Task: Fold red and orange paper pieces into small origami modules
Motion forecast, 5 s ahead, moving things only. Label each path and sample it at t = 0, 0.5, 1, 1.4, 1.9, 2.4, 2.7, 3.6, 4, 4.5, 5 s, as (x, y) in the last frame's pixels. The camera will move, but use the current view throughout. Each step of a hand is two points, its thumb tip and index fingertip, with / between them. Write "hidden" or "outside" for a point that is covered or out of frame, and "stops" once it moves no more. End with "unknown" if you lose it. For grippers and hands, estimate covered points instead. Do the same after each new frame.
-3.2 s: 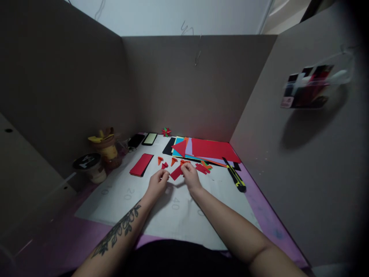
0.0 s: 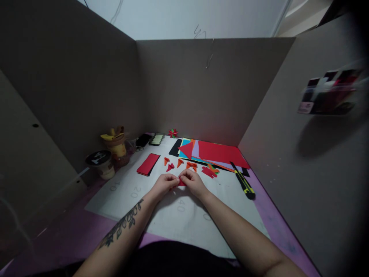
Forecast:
left hand: (181, 180)/(178, 185) (179, 179)/(177, 183) (178, 178)/(178, 181) (177, 177)/(177, 181) (176, 174)/(174, 179) (178, 176)/(174, 180) (180, 178)/(175, 183) (178, 174)/(175, 177) (177, 173)/(174, 177) (178, 174)/(176, 176) (178, 177)/(175, 170)
right hand: (181, 177)/(180, 178) (182, 175)/(180, 175) (182, 177)/(181, 173) (181, 175)/(183, 171) (181, 178)/(184, 174) (181, 177)/(185, 174) (182, 175)/(187, 173) (181, 175)/(184, 172) (180, 175)/(182, 173) (180, 176)/(181, 171) (182, 177)/(181, 168)

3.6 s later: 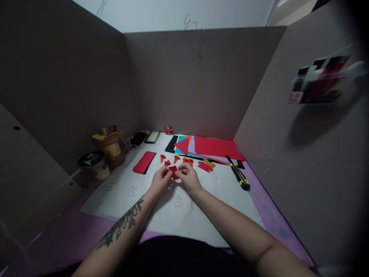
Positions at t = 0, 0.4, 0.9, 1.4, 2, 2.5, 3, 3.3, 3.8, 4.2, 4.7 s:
small folded red paper piece: (174, 172) (173, 172) (173, 173) (172, 177) (176, 182) stops
left hand: (174, 171)/(171, 174) (172, 170)/(170, 173) (173, 170)/(171, 173) (173, 174)/(170, 167) (171, 183)/(176, 179) (170, 194)/(178, 191) stops
right hand: (177, 171)/(180, 169) (175, 172)/(177, 169) (175, 173)/(177, 168) (178, 173)/(176, 165) (182, 184)/(179, 188) (184, 183)/(181, 186) (179, 183)/(180, 185) (179, 181)/(180, 183) (180, 182)/(179, 183) (181, 185)/(181, 186) (180, 181)/(180, 184)

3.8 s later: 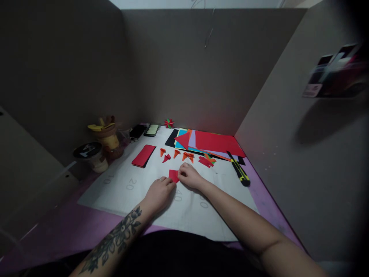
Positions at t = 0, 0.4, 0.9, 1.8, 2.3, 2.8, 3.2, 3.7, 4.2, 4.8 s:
left hand: (171, 190)/(176, 188) (171, 190)/(177, 187) (170, 189)/(176, 187) (172, 190)/(176, 186) (173, 191)/(177, 186) (171, 191)/(177, 185) (169, 191)/(173, 190) (171, 180)/(173, 181) (171, 181)/(172, 183) (173, 177)/(171, 179)
right hand: (179, 176)/(178, 178) (181, 180)/(181, 181) (180, 176)/(180, 178) (179, 176)/(180, 178) (181, 176)/(182, 173) (181, 181)/(176, 184) (185, 181)/(181, 182) (181, 185)/(176, 184) stops

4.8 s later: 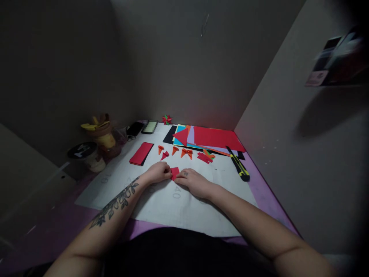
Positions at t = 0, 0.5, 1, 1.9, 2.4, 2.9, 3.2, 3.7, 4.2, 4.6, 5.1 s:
left hand: (171, 174)/(169, 176) (171, 175)/(169, 176) (171, 174)/(169, 176) (170, 174)/(169, 176) (170, 175)/(169, 176) (170, 175)/(168, 176) (170, 174)/(169, 176) (170, 174)/(168, 176) (166, 174)/(167, 171) (170, 176)/(170, 168) (165, 173)/(167, 168)
right hand: (181, 183)/(174, 183) (180, 184)/(173, 184) (182, 184)/(173, 184) (179, 180)/(174, 180) (179, 182)/(173, 181) (178, 183)/(173, 184) (178, 183)/(172, 184) (178, 186)/(172, 186) (178, 189)/(175, 190) stops

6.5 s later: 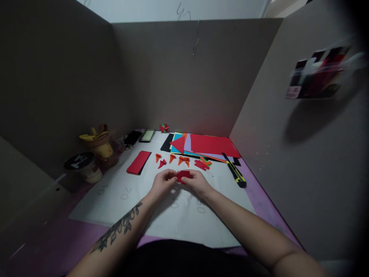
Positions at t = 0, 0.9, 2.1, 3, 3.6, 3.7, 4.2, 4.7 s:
small folded red paper piece: (183, 176) (182, 180) (179, 178) (179, 182) (178, 184) (176, 184) (167, 169) (164, 167)
left hand: (177, 178)/(178, 175) (174, 174)/(172, 172) (176, 177)/(177, 179) (177, 180)/(178, 183) (177, 178)/(177, 180) (176, 177)/(176, 179) (162, 164)/(161, 166) (161, 166)/(158, 161)
right hand: (181, 178)/(178, 173) (184, 182)/(177, 178) (182, 176)/(180, 178) (181, 176)/(184, 180) (180, 180)/(182, 184) (179, 180)/(181, 184) (178, 178)/(176, 180) (178, 181)/(176, 168)

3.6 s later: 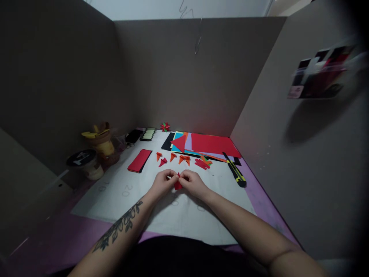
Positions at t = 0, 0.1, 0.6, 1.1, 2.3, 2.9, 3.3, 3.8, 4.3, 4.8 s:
small folded red paper piece: (178, 182) (177, 182) (168, 167) (165, 165) (178, 175) (180, 175) (181, 173) (179, 175) (177, 173) (180, 168)
left hand: (178, 176)/(178, 178) (177, 175)/(176, 177) (163, 162)/(162, 164) (162, 164)/(159, 159) (171, 171)/(170, 172) (173, 169)/(173, 173) (177, 175)/(175, 179) (179, 178)/(177, 172) (176, 173)/(171, 165) (176, 174)/(176, 171)
right hand: (181, 178)/(183, 182) (179, 178)/(181, 182) (178, 176)/(176, 178) (179, 179)/(177, 166) (186, 171)/(186, 175) (185, 174)/(180, 171) (183, 172)/(185, 175) (184, 173)/(181, 169) (183, 180)/(177, 178) (182, 176)/(179, 173)

